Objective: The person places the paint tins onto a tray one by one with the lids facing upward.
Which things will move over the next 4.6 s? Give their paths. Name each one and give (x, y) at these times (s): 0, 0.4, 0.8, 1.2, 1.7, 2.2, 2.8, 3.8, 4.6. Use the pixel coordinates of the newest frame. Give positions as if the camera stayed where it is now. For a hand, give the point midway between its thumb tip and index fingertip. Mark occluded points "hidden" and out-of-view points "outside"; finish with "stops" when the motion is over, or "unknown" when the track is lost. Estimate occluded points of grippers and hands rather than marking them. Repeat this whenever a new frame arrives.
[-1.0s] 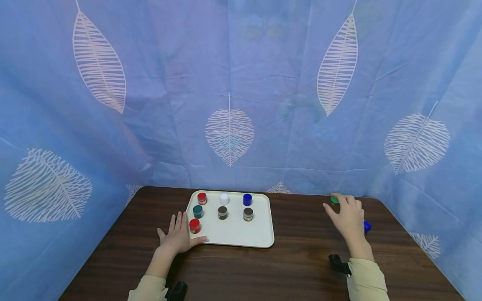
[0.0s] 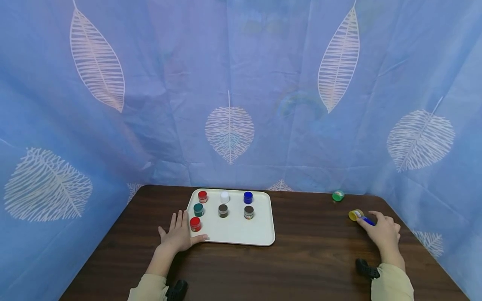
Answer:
blue-lidded paint tin: (366, 222) (365, 222) (365, 222) (367, 224) (363, 223) (350, 214) (325, 207) (278, 213) (239, 222)
right hand: (370, 214) (368, 219) (368, 222) (370, 223) (368, 221) (353, 210) (329, 204) (281, 213) (242, 222)

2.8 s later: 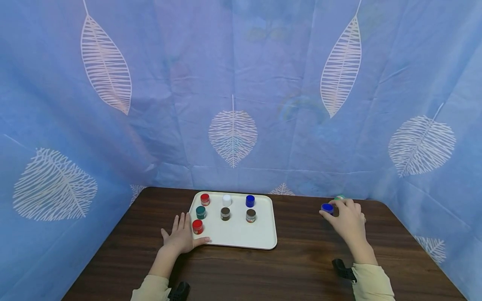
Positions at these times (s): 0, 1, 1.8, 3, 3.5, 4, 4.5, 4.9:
blue-lidded paint tin: (328, 210) (281, 216) (242, 224) (222, 228) stops
right hand: (331, 208) (283, 216) (244, 225) (224, 229) (226, 226) (237, 216) (261, 202) (285, 195)

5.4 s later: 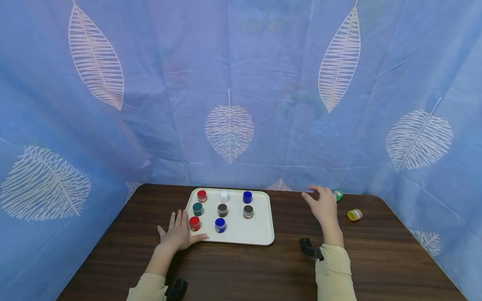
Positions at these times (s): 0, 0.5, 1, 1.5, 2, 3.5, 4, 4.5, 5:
yellow-lidded paint tin: (355, 215) (355, 215) (355, 215) (354, 215) (353, 215) (338, 212) (329, 209) (315, 203) (296, 201)
right hand: (312, 190) (344, 200) (364, 214) (366, 217) (366, 213) (345, 210) (334, 207) (320, 201) (301, 200)

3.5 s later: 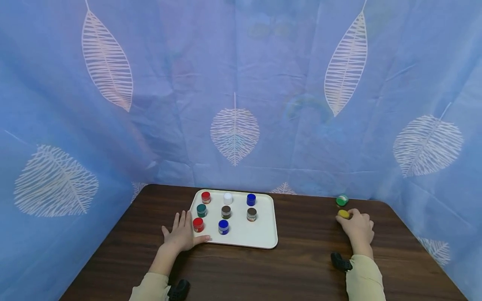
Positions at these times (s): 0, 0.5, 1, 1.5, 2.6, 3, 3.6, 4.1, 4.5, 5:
yellow-lidded paint tin: (343, 217) (333, 213) (320, 207) (301, 205) (262, 221) (252, 227) stops
right hand: (350, 215) (339, 211) (324, 206) (305, 203) (266, 221) (255, 228) (255, 230) (258, 227) (269, 217) (288, 205)

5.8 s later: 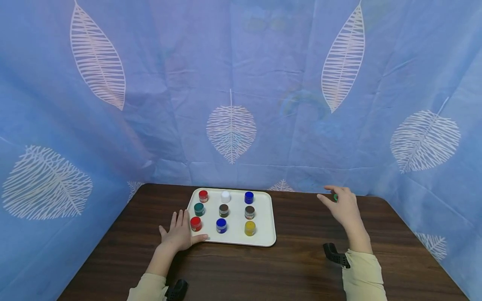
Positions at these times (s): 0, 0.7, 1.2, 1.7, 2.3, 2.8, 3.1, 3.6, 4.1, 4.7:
bright green-lidded paint tin: (337, 196) (337, 196) (337, 196) (337, 196) (339, 198) (337, 197) (335, 198) (331, 197) (325, 198) (322, 200)
right hand: (327, 190) (361, 196) (355, 195) (354, 196) (351, 194) (347, 197) (346, 198) (338, 198) (332, 198) (328, 200)

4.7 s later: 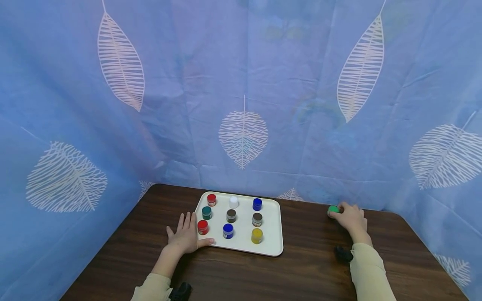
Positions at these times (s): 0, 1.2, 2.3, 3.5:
bright green-lidded paint tin: (334, 212) (313, 210) (278, 218) (276, 221)
right hand: (340, 212) (318, 210) (283, 218) (281, 220)

